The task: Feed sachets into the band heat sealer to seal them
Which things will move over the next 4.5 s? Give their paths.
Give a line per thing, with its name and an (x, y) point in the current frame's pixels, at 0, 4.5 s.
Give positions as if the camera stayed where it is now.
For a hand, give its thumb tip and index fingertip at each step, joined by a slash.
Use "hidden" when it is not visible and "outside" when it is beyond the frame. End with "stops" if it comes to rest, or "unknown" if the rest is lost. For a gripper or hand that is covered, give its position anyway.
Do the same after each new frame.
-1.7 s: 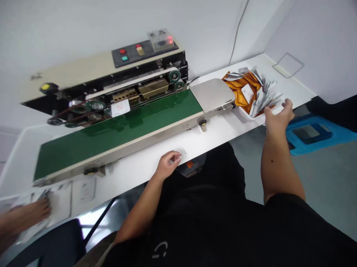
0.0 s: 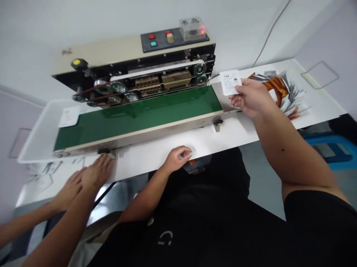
left hand: (190, 155)/(190, 153) (208, 142)/(209, 139)
right hand: (232, 87)/(232, 87) (209, 151)/(221, 141)

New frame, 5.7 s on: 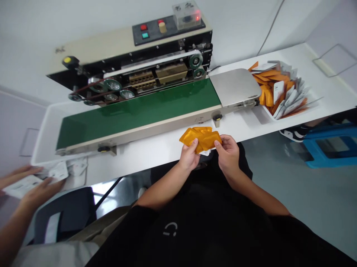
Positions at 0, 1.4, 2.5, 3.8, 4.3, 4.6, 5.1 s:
stack of orange and white sachets: (201, 139) (186, 145) stops
orange sachet: hidden (200, 70) (60, 117) (60, 117) (60, 117) (60, 117) hidden
orange sachet: hidden hidden hidden (211, 122) (201, 75) (189, 72) (148, 85)
left hand: (197, 138)/(199, 134) (185, 146)/(187, 140) (186, 144)/(185, 137) (187, 144)/(188, 139) stops
right hand: (215, 141)/(218, 139) (208, 75)/(212, 67) (195, 140)/(195, 138) (219, 127)/(224, 124) (230, 80)/(232, 80) (221, 75)/(217, 73) (205, 72)/(206, 73)

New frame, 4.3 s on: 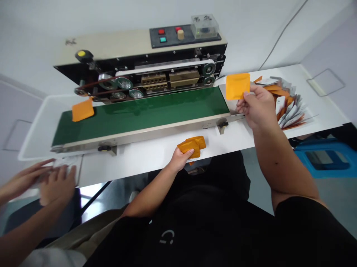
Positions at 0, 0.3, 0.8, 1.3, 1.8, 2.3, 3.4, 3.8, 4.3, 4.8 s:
orange sachet: (238, 86) (217, 80) (175, 89) (175, 89) (175, 89) (175, 89) (175, 89) (175, 89) hidden hidden
orange sachet: hidden hidden hidden hidden (209, 136) (228, 102) (223, 79) (209, 82) (102, 101) (102, 101)
right hand: (242, 90)/(243, 91) (231, 85)/(228, 83) (218, 80)/(218, 81) (204, 146)/(203, 142) (214, 137)/(214, 137) (237, 89)/(238, 91) (231, 86)/(227, 82) (216, 83)/(216, 82) (207, 135)/(206, 130) (200, 146)/(201, 146)

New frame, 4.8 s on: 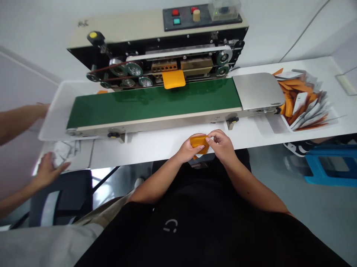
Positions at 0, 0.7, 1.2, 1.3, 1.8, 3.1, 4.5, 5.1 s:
orange sachet: hidden (237, 109) (239, 70) (237, 68) (216, 71) (216, 71) (216, 71) hidden
orange sachet: hidden hidden hidden hidden hidden (202, 142) (235, 65) (85, 93)
right hand: (207, 139)/(207, 140) (243, 108)/(247, 108) (248, 74)/(249, 69) (246, 72)/(247, 68) (231, 76)/(234, 73) (209, 140)/(208, 141) (242, 68)/(242, 69) (229, 102)/(234, 111)

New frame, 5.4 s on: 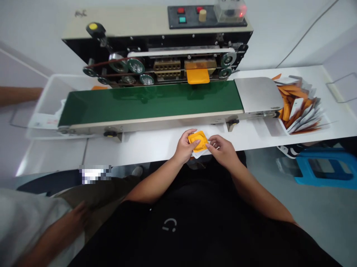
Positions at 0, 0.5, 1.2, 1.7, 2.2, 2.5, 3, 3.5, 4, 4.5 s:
orange sachet: (198, 141) (205, 138) (255, 84) (243, 70) (224, 73) (72, 98) stops
white printed sachet: hidden hidden hidden hidden hidden hidden (203, 141) (233, 127) (256, 73) (227, 74)
right hand: (207, 146)/(209, 144) (210, 139)/(212, 141) (251, 88)/(266, 89) (243, 73)/(252, 69) (231, 80)/(234, 79) (211, 143)/(212, 141) (204, 146)/(205, 147) (226, 133)/(229, 132) (252, 83)/(253, 75) (227, 77)/(230, 74)

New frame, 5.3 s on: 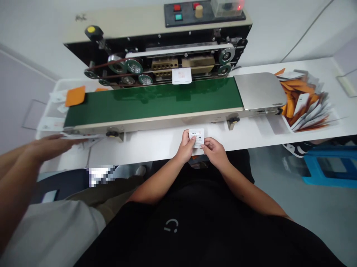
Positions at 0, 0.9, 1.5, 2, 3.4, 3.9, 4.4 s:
white printed sachet: (196, 138) (253, 65) (218, 70) (98, 86) stops
left hand: (195, 136)/(194, 133) (192, 137)/(195, 134) (192, 137)/(194, 135) (192, 137)/(195, 135) (198, 140)/(199, 140) stops
right hand: (202, 145)/(202, 144) (253, 81)/(250, 76) (224, 76)/(225, 75) (249, 130)/(247, 131) (287, 109)/(297, 105) (308, 104)/(309, 103) unknown

